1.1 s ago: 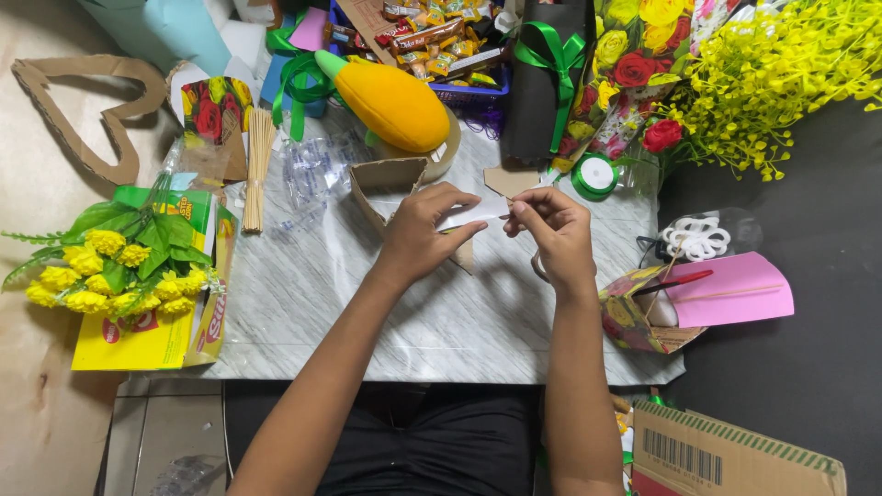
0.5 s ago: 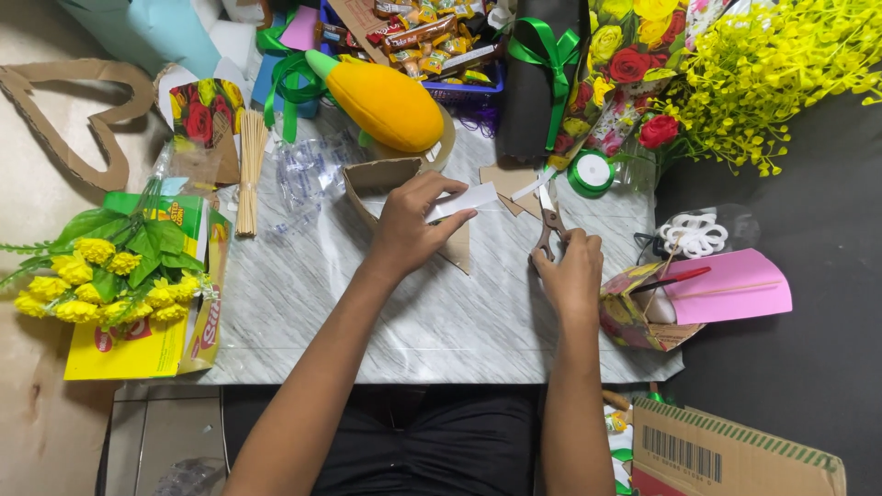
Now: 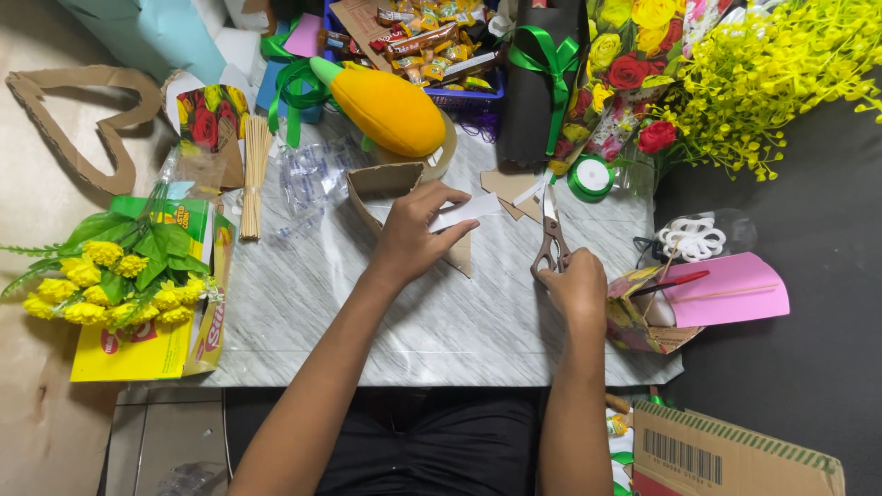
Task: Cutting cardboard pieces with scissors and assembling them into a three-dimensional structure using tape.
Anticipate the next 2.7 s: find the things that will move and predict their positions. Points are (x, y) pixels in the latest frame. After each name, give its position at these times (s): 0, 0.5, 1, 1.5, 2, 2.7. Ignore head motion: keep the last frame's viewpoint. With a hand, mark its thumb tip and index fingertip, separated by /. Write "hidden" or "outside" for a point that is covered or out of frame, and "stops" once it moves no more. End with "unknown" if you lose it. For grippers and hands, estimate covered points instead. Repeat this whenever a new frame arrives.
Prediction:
brown-handled metal scissors: (551, 231) (557, 240) (551, 226) (520, 242) (514, 244) (502, 243)
right hand: (546, 279)/(567, 269) (565, 275)/(578, 276) (533, 267)/(544, 262) (505, 284)/(513, 277) (499, 290)/(513, 281) (493, 289)/(507, 279)

